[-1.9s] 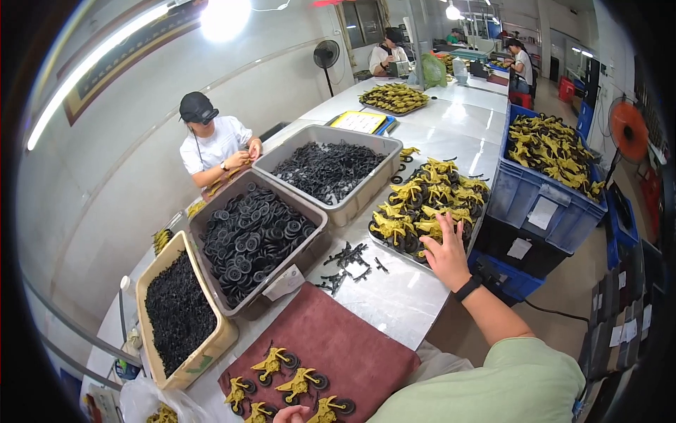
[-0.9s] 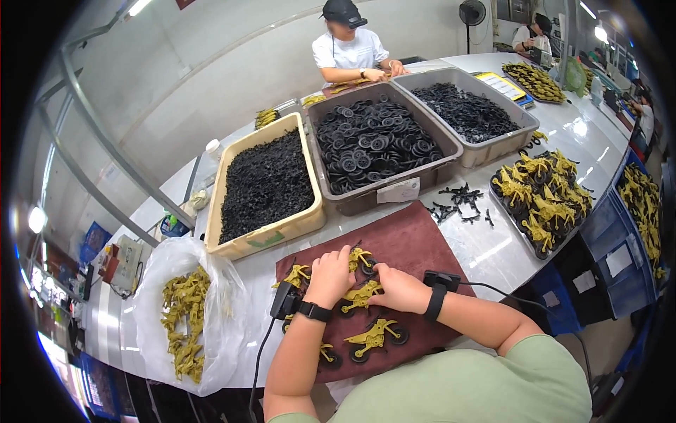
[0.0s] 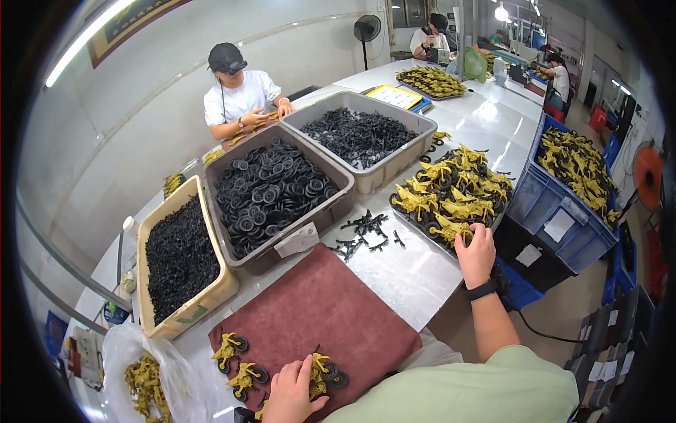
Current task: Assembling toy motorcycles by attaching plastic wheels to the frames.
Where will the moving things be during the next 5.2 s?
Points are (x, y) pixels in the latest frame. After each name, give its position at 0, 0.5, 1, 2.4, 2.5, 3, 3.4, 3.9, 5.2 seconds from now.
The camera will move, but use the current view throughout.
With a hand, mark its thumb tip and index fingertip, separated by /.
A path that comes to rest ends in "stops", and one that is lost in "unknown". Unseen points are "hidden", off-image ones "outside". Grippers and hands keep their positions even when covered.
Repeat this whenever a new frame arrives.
yellow toy motorcycle: (320, 370) (318, 374) (341, 361) (496, 184) (497, 184) (498, 189) stops
yellow toy motorcycle: (328, 381) (328, 381) (349, 368) (490, 194) (490, 194) hidden hidden hidden hidden
left hand: (318, 390)/(308, 358) (322, 394)/(307, 362) (338, 382)/(321, 345) (325, 367)/(333, 356) (326, 367)/(333, 356) (328, 371)/(334, 361) (327, 373)/(333, 363) (324, 379)/(331, 370) (231, 368)/(222, 351)
right hand: (461, 236)/(474, 229) (461, 237)/(476, 234) (365, 353)/(353, 317) (489, 188)/(501, 184) (490, 187)/(502, 184) (498, 185)/(502, 187) (492, 217)/(495, 214) (447, 254)/(444, 247) (325, 336)/(315, 325)

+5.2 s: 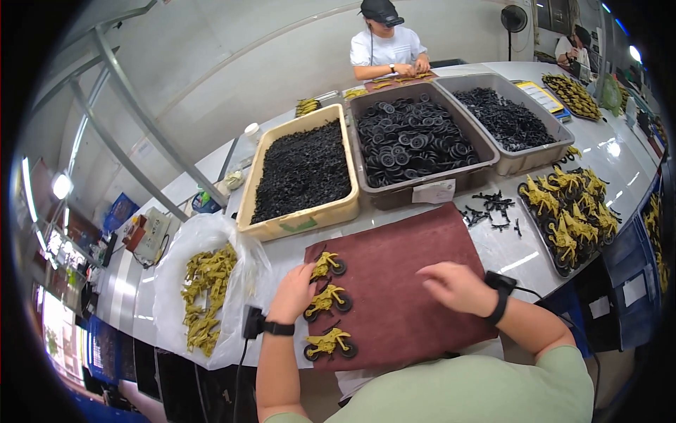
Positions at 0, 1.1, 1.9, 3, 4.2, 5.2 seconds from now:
yellow toy motorcycle: (325, 266) (412, 276) (608, 212) (635, 211) hidden hidden
yellow toy motorcycle: (327, 300) hidden hidden (504, 272) (604, 205) hidden
yellow toy motorcycle: (331, 344) hidden hidden (502, 280) (604, 212) hidden
left hand: (313, 285)/(315, 266) (333, 346)/(352, 335) (286, 320)/(291, 308) (478, 295)/(487, 251) (435, 275)/(448, 248) (220, 300)/(217, 290)
right hand: (427, 286)/(422, 273) (407, 276)/(406, 270) (613, 214)/(613, 224) (497, 300)/(506, 239) (610, 202)/(616, 211) (590, 313)/(541, 365)

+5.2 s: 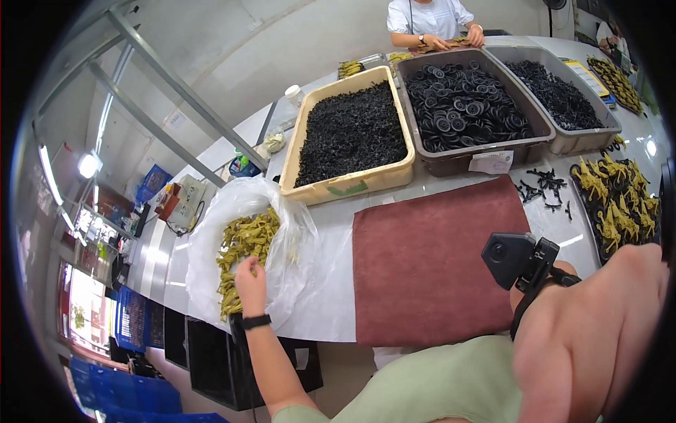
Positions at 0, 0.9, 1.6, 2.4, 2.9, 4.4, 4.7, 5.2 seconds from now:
yellow motorcycle frame half: (251, 259) (276, 247) (375, 248) (369, 270) (370, 245) (371, 234) stops
yellow motorcycle frame half: hidden (278, 251) (374, 252) (370, 267) (284, 244) (320, 257) stops
left hand: (258, 269)/(254, 259) (267, 257)/(277, 253) (353, 280)/(344, 256) (387, 281)/(367, 253) (283, 248)/(289, 244) unknown

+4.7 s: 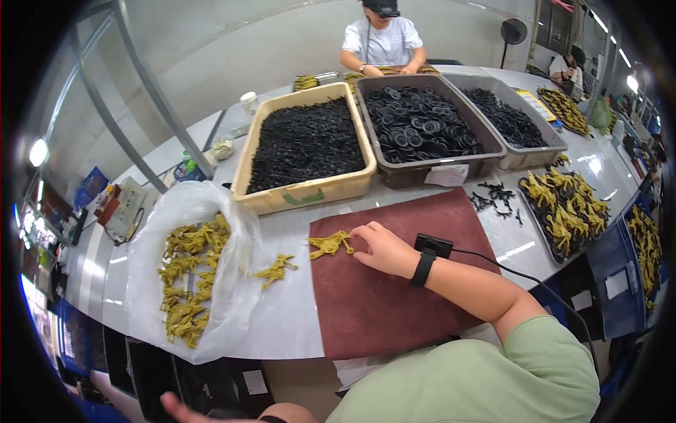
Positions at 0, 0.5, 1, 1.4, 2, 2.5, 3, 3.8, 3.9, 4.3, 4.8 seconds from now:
yellow motorcycle frame half: hidden hidden hidden hidden (356, 300) (361, 307) (366, 292) (390, 232) stops
yellow motorcycle frame half: hidden hidden hidden hidden (342, 298) (355, 307) (290, 303) (271, 288) stops
yellow motorcycle frame half: hidden hidden hidden hidden hidden hidden hidden hidden hidden (184, 269) (380, 320)
yellow motorcycle frame half: hidden hidden hidden hidden hidden hidden hidden hidden hidden (187, 271) (370, 333)
left hand: outside (261, 331)/(264, 318) (216, 273)/(215, 259) (304, 195)/(305, 176) (369, 307)/(344, 273) (386, 311)/(358, 287) (265, 309)/(282, 294) (211, 279)/(209, 269) (210, 283)/(210, 274) (204, 273)/(197, 258) (363, 327)/(370, 296)
right hand: (357, 256)/(353, 239) (345, 248)/(344, 232) (361, 245)/(360, 230) (375, 232)/(370, 224) (355, 293)/(348, 306) (367, 301)/(368, 311) (376, 292)/(377, 298) (411, 240)/(415, 236) (410, 245)/(413, 241) (394, 261)/(393, 261) (389, 292)/(393, 318)

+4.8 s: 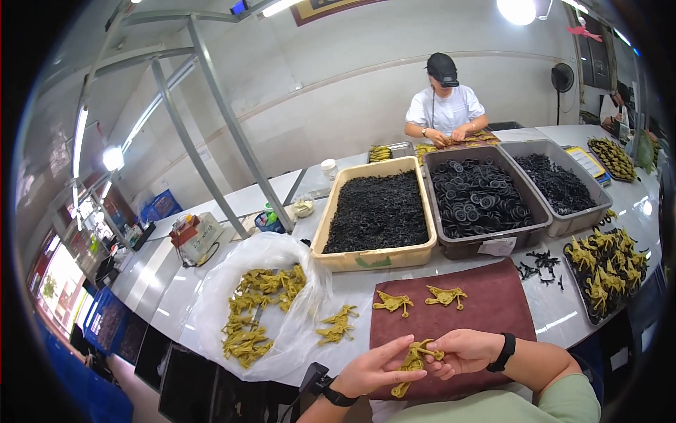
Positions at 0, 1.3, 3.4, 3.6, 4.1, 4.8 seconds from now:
yellow motorcycle frame half: (416, 357) (490, 282) (490, 289) stops
yellow motorcycle frame half: (409, 372) (345, 321) (331, 335) (331, 335) (331, 335) hidden
yellow motorcycle frame half: hidden hidden (295, 287) (362, 338) (391, 346) (393, 339)
yellow motorcycle frame half: hidden hidden (293, 292) (357, 343) (387, 350) (330, 331)
left hand: (405, 369)/(415, 344) (347, 329)/(337, 313) (291, 310)/(290, 306) (348, 345)/(357, 355) (400, 359)/(389, 331) (350, 341)/(342, 326)
right hand: (431, 343)/(430, 363) (501, 283)/(504, 287) (425, 323)/(420, 312) (393, 326)/(385, 324) (388, 352)/(383, 355) (401, 344)/(402, 349)

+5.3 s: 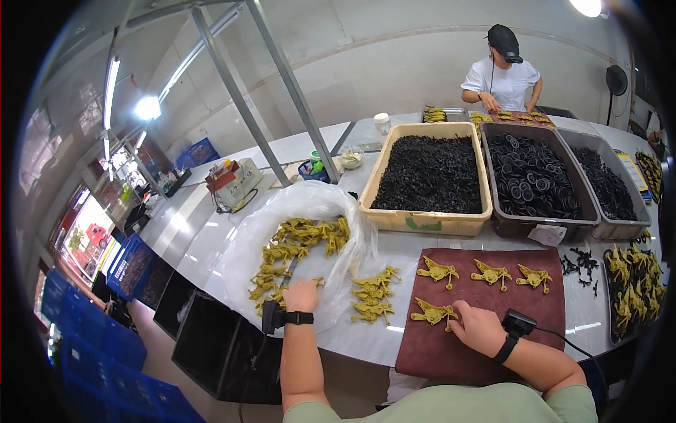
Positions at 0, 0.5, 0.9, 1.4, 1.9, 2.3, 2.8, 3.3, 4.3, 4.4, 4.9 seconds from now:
yellow motorcycle frame: hidden hidden hidden hidden hidden (320, 278) (385, 242) (397, 252) (458, 311) (452, 310) (460, 312)
yellow motorcycle frame piece: hidden hidden hidden hidden hidden hidden (389, 235) (404, 249) (416, 244) stops
left hand: (313, 294)/(314, 285) (327, 269)/(325, 259) (315, 273)/(309, 262) (312, 280)/(308, 277) (290, 273)/(284, 265) (324, 291)/(313, 284) (370, 242)/(372, 240) (391, 262)/(390, 245) (457, 306)/(452, 288) (451, 305)/(444, 288) (473, 321)/(451, 285)
right hand: (451, 325)/(458, 309) (446, 320)/(447, 311) (451, 324)/(451, 318) (451, 328)/(452, 322) (450, 330)/(450, 326) (448, 332)/(448, 328) (589, 381)/(586, 378) (600, 398)/(596, 393) unknown

